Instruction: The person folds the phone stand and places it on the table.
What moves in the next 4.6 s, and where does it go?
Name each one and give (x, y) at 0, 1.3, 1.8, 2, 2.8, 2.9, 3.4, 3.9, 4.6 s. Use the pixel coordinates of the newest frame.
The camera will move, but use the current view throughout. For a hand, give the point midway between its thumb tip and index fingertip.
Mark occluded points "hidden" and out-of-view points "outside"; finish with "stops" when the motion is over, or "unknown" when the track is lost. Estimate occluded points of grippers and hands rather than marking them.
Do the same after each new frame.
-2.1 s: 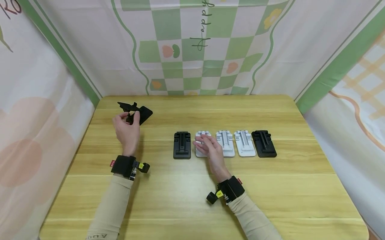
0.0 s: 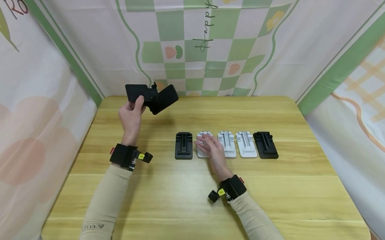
black folding phone stand: (152, 98) (190, 139) (189, 142) (188, 142) (190, 140) (190, 140) (188, 140) stops
left hand: (148, 99) (184, 135) (184, 137) (187, 136) (196, 134) (197, 134) (195, 135) stops
right hand: (210, 136) (211, 138) (203, 143) (200, 141) (204, 140) (204, 141) (202, 141) stops

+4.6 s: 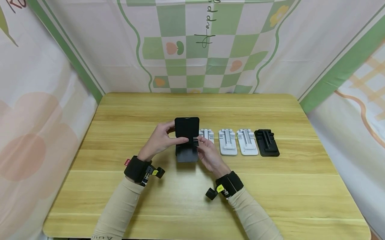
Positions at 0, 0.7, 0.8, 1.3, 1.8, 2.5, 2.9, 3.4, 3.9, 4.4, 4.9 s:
left hand: (193, 134) (194, 133) (194, 133) (194, 132) (193, 130) (191, 131) (193, 122) (198, 124) (198, 125) (199, 126) (199, 134)

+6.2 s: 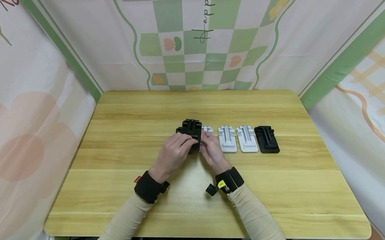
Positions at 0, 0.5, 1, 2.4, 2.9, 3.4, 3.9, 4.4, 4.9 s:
black folding phone stand: (192, 135) (193, 135) (192, 135) (190, 137) (190, 138) (190, 139) (177, 134) (163, 138) (163, 139)
left hand: (200, 141) (201, 135) (190, 126) (189, 132) (189, 134) (188, 135) (175, 130) (162, 134) (162, 135)

